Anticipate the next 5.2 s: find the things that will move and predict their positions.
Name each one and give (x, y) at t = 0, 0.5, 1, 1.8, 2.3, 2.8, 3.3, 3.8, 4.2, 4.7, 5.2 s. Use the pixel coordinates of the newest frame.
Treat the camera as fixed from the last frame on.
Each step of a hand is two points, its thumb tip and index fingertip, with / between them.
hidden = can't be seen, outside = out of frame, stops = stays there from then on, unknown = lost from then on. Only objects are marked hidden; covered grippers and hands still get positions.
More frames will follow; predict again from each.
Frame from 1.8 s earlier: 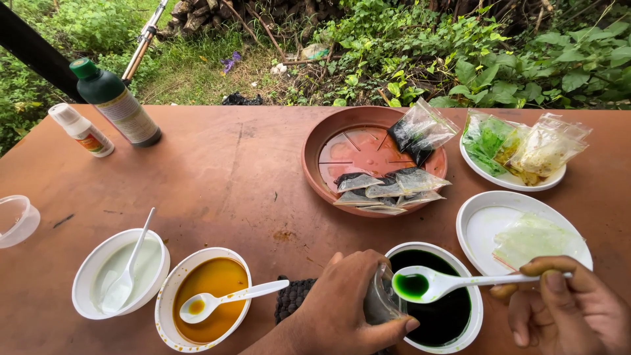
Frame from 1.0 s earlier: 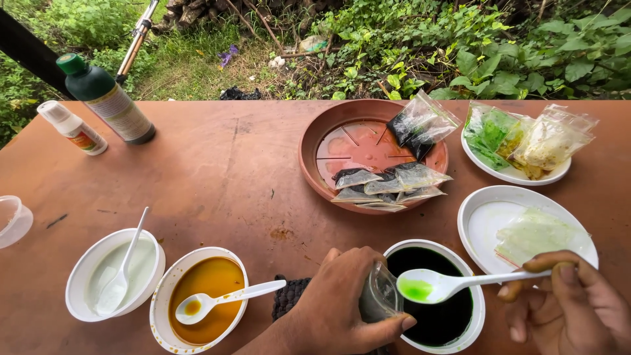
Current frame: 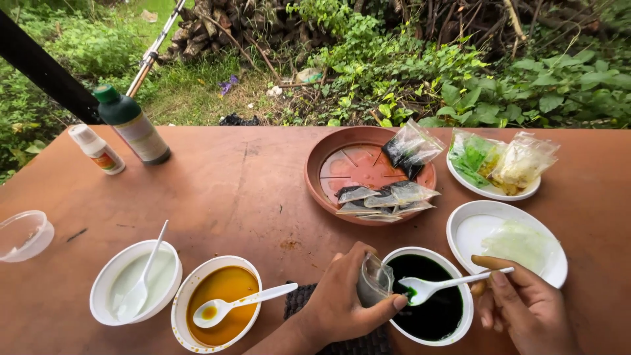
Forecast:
right hand: (495, 274)/(475, 258) (480, 275)/(460, 269) (479, 267)/(461, 267) (479, 272)/(461, 267) (494, 270)/(469, 270) stops

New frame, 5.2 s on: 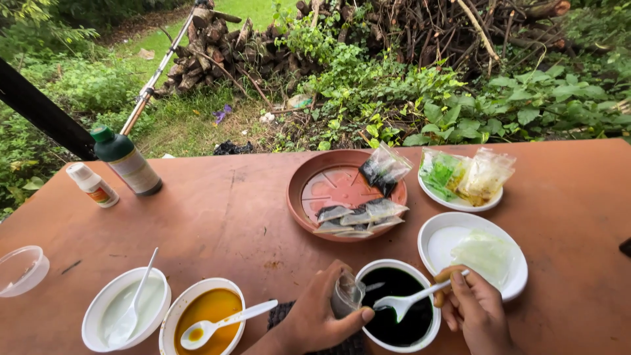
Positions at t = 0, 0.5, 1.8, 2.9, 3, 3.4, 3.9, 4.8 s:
white plastic spoon with green stain: (418, 296) (416, 298) (425, 276) (437, 292) (432, 295) (431, 292) (433, 294) (430, 299)
left hand: (372, 307)/(351, 288) (372, 307)/(350, 289) (372, 318)/(352, 289) (371, 320)/(353, 292) (372, 322)/(353, 292) (373, 322)/(354, 295) (371, 318)/(354, 293) (370, 315)/(353, 292)
right hand: (456, 272)/(437, 280) (455, 273)/(436, 282) (478, 256)/(459, 260) (478, 269)/(462, 279) (472, 274)/(455, 283) (467, 273)/(450, 285) (473, 271)/(456, 284) (464, 268)/(448, 284)

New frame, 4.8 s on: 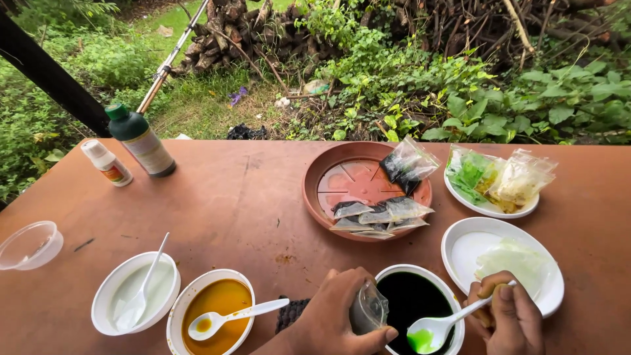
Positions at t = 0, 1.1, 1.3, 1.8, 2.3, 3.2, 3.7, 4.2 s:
white plastic spoon with green stain: (458, 316) (452, 321) (449, 320) (449, 312) (449, 298) (431, 314) (443, 305) (441, 310)
right hand: (502, 286)/(480, 301) (490, 286)/(469, 302) (490, 285)/(469, 301) (498, 278)/(478, 293) (516, 285)/(490, 289) (502, 333)/(471, 319) (499, 288)/(475, 296) (496, 288)/(469, 300)

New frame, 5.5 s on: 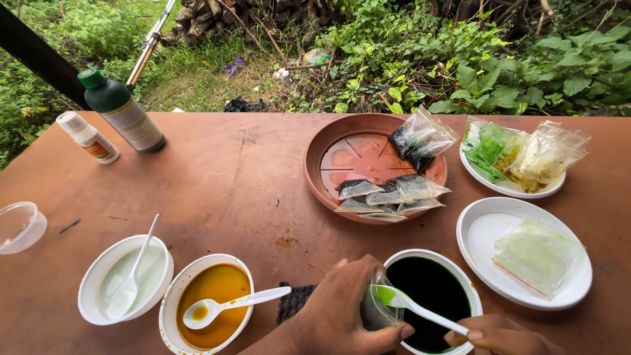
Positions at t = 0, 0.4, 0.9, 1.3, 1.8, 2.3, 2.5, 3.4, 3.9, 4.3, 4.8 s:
white plastic spoon with green stain: (429, 316) (474, 292) (459, 303) (467, 296) (464, 299) (445, 314) (483, 287) (464, 305) (472, 300) (467, 294) (446, 312)
right hand: outside/(472, 330) (549, 281)/(516, 286) (516, 281)/(490, 292) (530, 273)/(506, 284) (549, 306)/(522, 310) (523, 347)/(493, 330) (574, 294)/(542, 297) (532, 281)/(496, 295) (549, 274)/(517, 289) (557, 290)/(524, 295) (530, 324)/(487, 318)

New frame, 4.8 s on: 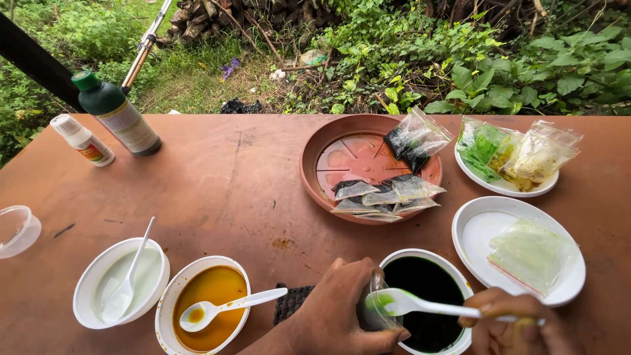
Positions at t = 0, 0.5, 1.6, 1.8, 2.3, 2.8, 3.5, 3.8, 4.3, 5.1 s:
white plastic spoon with green stain: (444, 310) (457, 294) (464, 288) (446, 297) (463, 286) (471, 291) (469, 291) (479, 290) (441, 310) (461, 286)
right hand: (527, 321)/(484, 315) (521, 274)/(492, 285) (547, 280)/(517, 282) (524, 305)/(490, 301) (551, 296)/(511, 289) (541, 270)/(507, 284) (538, 264)/(507, 281) (558, 267)/(528, 278) (517, 332)/(483, 322) (532, 274)/(503, 279)

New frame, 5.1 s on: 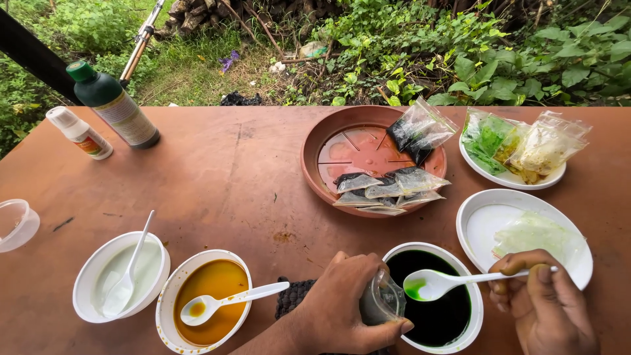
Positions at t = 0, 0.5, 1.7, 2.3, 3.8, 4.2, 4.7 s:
white plastic spoon with green stain: (466, 280) (463, 286) (478, 278) (455, 293) (454, 294) (476, 284) (465, 288)
small clear zip bag: (382, 300) (381, 300) (382, 299) (381, 300) (382, 302) (383, 300) (372, 291)
left hand: (410, 326)/(381, 291) (409, 327)/(380, 292) (410, 327)/(384, 290) (408, 327)/(381, 291) (412, 329)/(384, 290) (412, 328)/(382, 294) (398, 316)/(375, 274)
right hand: (539, 268)/(509, 272) (528, 261)/(501, 270) (569, 278)/(534, 275) (518, 279)/(486, 285) (550, 314)/(505, 307) (557, 267)/(522, 273) (533, 274)/(504, 281)

